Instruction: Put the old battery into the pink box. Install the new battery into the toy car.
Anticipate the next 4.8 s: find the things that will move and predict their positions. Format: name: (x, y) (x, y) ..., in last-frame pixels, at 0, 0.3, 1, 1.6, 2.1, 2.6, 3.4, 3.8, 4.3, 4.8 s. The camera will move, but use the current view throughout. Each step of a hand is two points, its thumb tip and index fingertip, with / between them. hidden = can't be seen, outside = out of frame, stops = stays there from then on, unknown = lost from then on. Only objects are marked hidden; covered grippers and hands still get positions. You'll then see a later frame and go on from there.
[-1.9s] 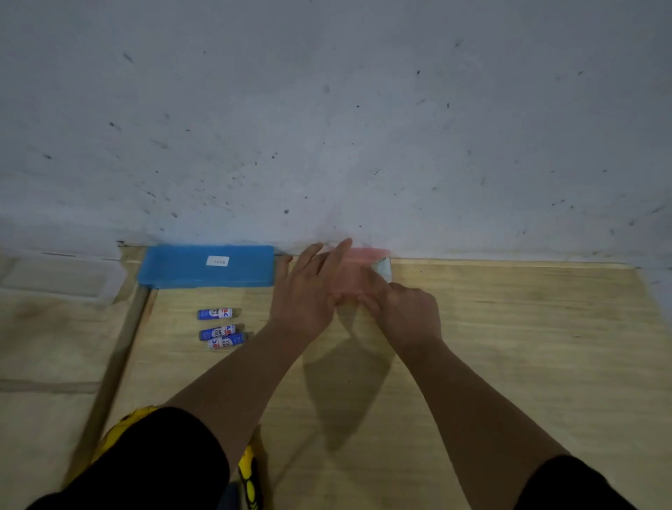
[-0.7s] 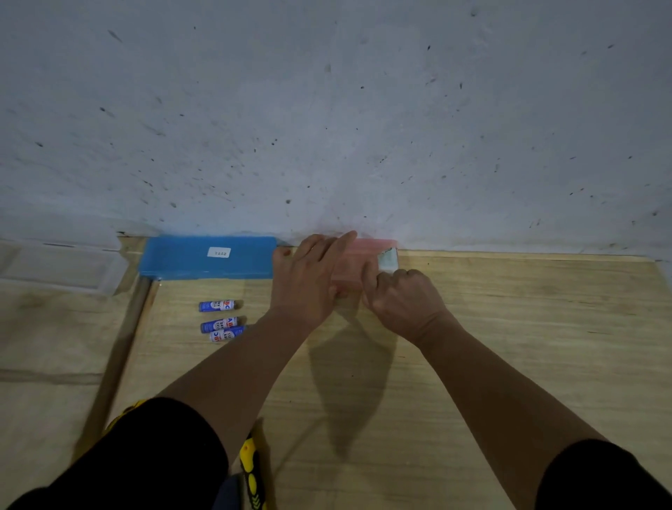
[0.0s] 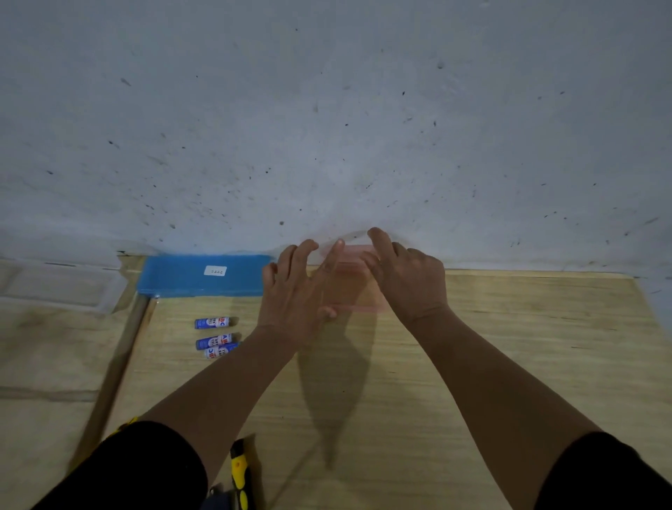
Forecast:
blue AA battery: (212, 323) (212, 323) (212, 323) (212, 323) (212, 323) (212, 323) (212, 323) (225, 332) (237, 325) (208, 374)
left hand: (335, 319)/(332, 237) (342, 317)/(330, 222) (336, 320)/(327, 226) (324, 320)/(335, 268) (329, 294)/(333, 254) (335, 293)/(332, 241) (182, 300)/(181, 247) (185, 295)/(183, 244) (182, 299)/(181, 254) (160, 448)/(152, 372)
right hand: (367, 253)/(379, 234) (341, 271)/(352, 254) (330, 283)/(333, 271) (356, 298)/(361, 261) (353, 290)/(357, 273) (356, 289)/(359, 279) (195, 362)/(192, 330) (200, 352)/(217, 333) (231, 339)/(224, 323) (158, 407)/(186, 383)

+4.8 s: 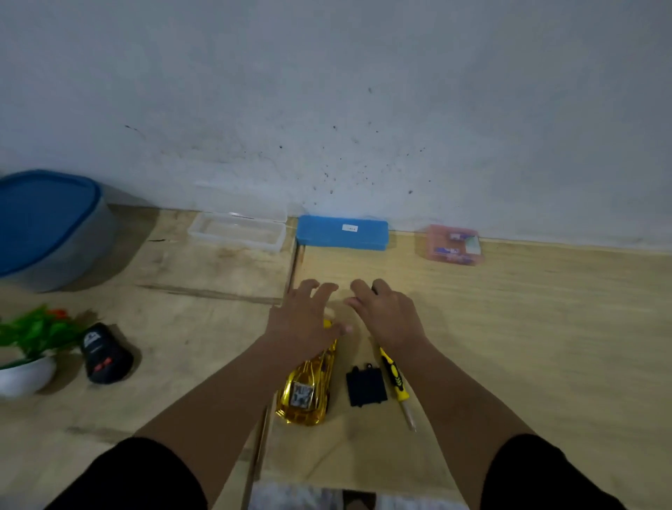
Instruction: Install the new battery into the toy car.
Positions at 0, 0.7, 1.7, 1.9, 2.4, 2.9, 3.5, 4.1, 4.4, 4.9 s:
blue AA battery: hidden hidden (313, 288) (311, 288) (293, 269) (289, 279) (293, 270) (280, 279) (278, 289) (269, 293)
blue AA battery: (360, 292) (354, 339) (335, 255) (335, 256) (326, 243) (318, 248) (321, 242) (313, 254) (299, 276) (333, 257)
gold toy car: (309, 379) (307, 336) (307, 307) (304, 305) (312, 295) (306, 289) (304, 276) (300, 282) (296, 287) (299, 291)
left hand: (350, 322)/(335, 280) (319, 340)/(305, 285) (294, 296)/(285, 242) (295, 295)/(301, 247) (285, 277)/(281, 228) (303, 307)/(250, 218) (311, 312)/(276, 232) (301, 314)/(263, 233) (297, 321)/(262, 242) (292, 325)/(259, 243)
right hand: (348, 296)/(359, 288) (329, 337)/(332, 289) (307, 245)/(313, 254) (309, 248)/(314, 254) (303, 238)/(307, 239) (296, 241)/(304, 245) (301, 235)/(307, 235) (301, 250)/(299, 245) (289, 281)/(290, 266) (307, 263)/(292, 247)

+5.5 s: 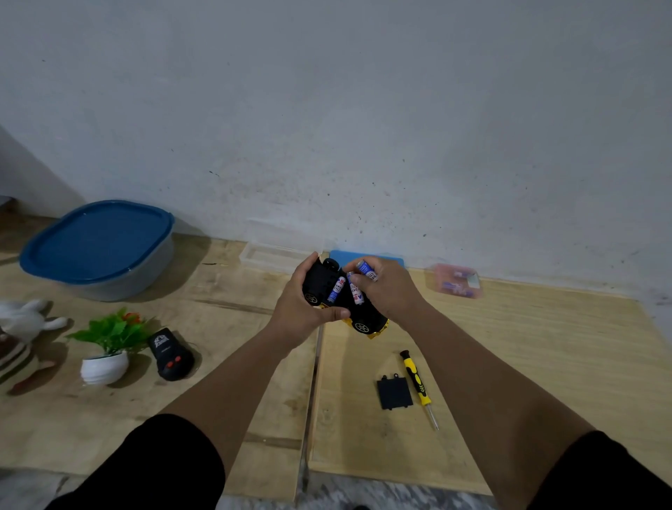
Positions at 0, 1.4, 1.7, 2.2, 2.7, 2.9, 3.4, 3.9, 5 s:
blue AA battery: (336, 289) (348, 282) (343, 283) (343, 287) (342, 289) (341, 285) (334, 281) (351, 285) (395, 294)
blue AA battery: (356, 292) (355, 288) (352, 287) (351, 292) (351, 293) (350, 289) (343, 286) (359, 291) (394, 304)
blue AA battery: (369, 271) (379, 274) (384, 270) (369, 270) (366, 287) (363, 282) (352, 290) (366, 298) (394, 313)
gold toy car: (345, 298) (355, 290) (352, 289) (351, 294) (350, 295) (348, 292) (342, 287) (353, 290) (394, 307)
left hand: (348, 315)/(319, 256) (350, 300)/(330, 247) (346, 300)/(325, 249) (346, 304)/(323, 250) (345, 306)/(322, 250) (343, 303)/(317, 249) (337, 297)/(307, 248) (347, 297)/(319, 246) (386, 294)/(384, 262)
right hand: (352, 272)/(344, 269) (346, 297)/(370, 280) (363, 263)/(365, 261) (363, 277)/(369, 265) (365, 288)/(362, 268) (365, 276)/(367, 262) (345, 317)/(354, 266) (351, 317)/(373, 261) (406, 302)/(395, 269)

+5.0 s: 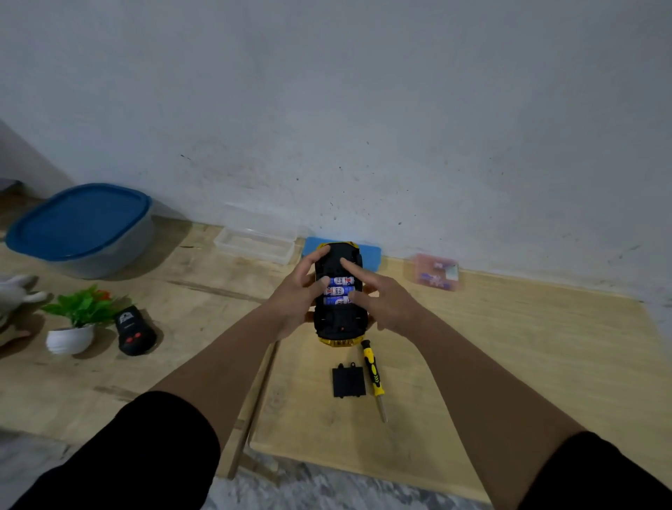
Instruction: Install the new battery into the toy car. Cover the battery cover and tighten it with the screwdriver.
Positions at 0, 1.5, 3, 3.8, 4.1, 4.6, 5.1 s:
blue AA battery: (340, 281) (297, 339) hidden hidden hidden hidden hidden
blue AA battery: (339, 290) (295, 348) hidden hidden hidden hidden hidden
blue AA battery: (338, 300) (292, 356) hidden hidden hidden hidden hidden
gold toy car: (339, 293) (295, 351) (315, 294) (323, 281) (321, 279) (324, 283) (319, 284)
black battery cover: (349, 381) (346, 380) (316, 287) (324, 274) (323, 274) (324, 281) (320, 283)
left hand: (331, 280)/(332, 248) (287, 331)/(299, 305) (318, 318)/(315, 254) (326, 301)/(322, 245) (325, 299)/(321, 242) (329, 296)/(323, 243) (317, 275)/(316, 241)
right hand: (349, 289)/(342, 255) (347, 386)/(344, 354) (314, 267)/(317, 270) (324, 256)/(324, 260) (324, 254)/(324, 258) (323, 265)/(326, 264) (325, 262)/(347, 226)

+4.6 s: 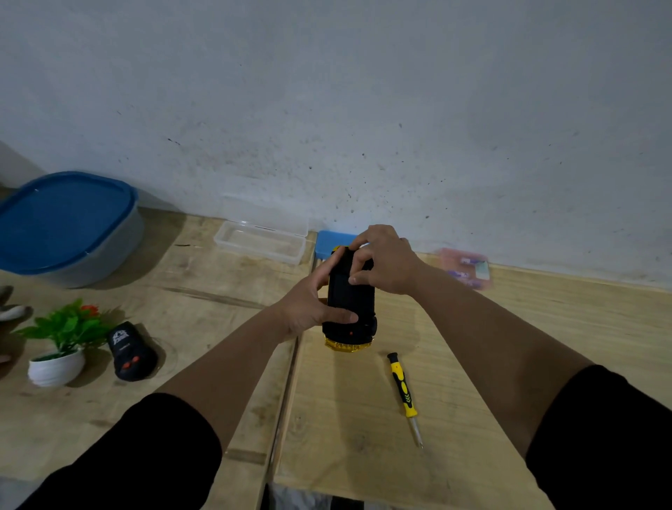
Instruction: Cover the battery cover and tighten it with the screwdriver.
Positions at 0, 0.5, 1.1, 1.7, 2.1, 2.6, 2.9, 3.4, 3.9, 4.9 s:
gold toy car: (351, 299) (345, 299) (332, 338) (325, 321) (323, 320) (323, 316) (322, 315) (321, 320) (324, 323) (324, 315)
black battery cover: (351, 295) (346, 299) (334, 336) (327, 316) (325, 315) (325, 310) (324, 311) (323, 316) (325, 318) (326, 310)
yellow and black screwdriver: (404, 394) (404, 394) (398, 387) (368, 274) (363, 272) (362, 267) (359, 265) (355, 268) (360, 275) (348, 263)
left hand: (358, 317)/(346, 249) (342, 289)/(339, 248) (329, 326)/(336, 288) (321, 309)/(324, 266) (321, 308)/(321, 264) (319, 304)/(321, 262) (320, 304)/(321, 260) (319, 309)/(321, 262) (320, 312)/(323, 265) (319, 303)/(318, 257)
right hand: (348, 277)/(351, 275) (352, 275)/(375, 229) (401, 371)/(415, 342) (389, 260)/(389, 256) (384, 258)/(384, 254) (383, 253)/(384, 247) (381, 252)/(382, 246) (376, 255)/(410, 211) (383, 259)/(394, 223) (377, 249)/(370, 222)

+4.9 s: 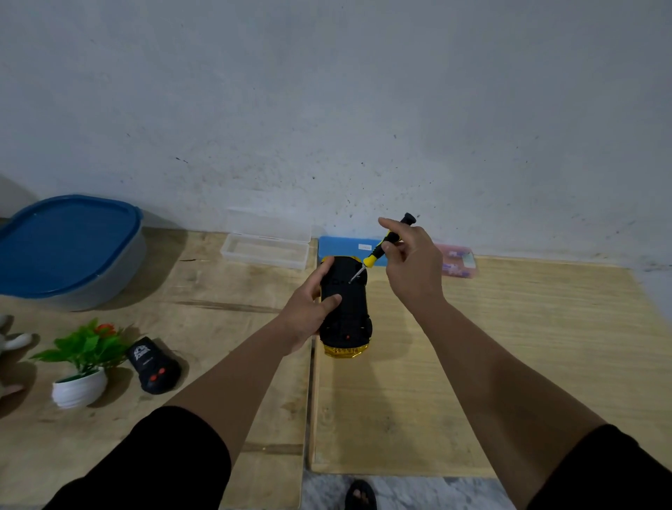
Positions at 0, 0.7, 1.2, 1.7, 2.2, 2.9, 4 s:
yellow and black screwdriver: (382, 248) (368, 241) (370, 245) (370, 245) (371, 242) (372, 246) (366, 244)
left hand: (340, 296)/(334, 255) (345, 297)/(337, 257) (344, 295)/(338, 256) (339, 292)/(335, 254) (352, 295)/(350, 256) (350, 298)/(345, 256) (350, 297)/(343, 255)
right hand: (390, 242)/(381, 219) (369, 236)/(390, 175) (358, 238)/(361, 233) (363, 245)/(364, 213) (362, 244)/(354, 224) (364, 240)/(368, 240) (354, 241)/(364, 232)

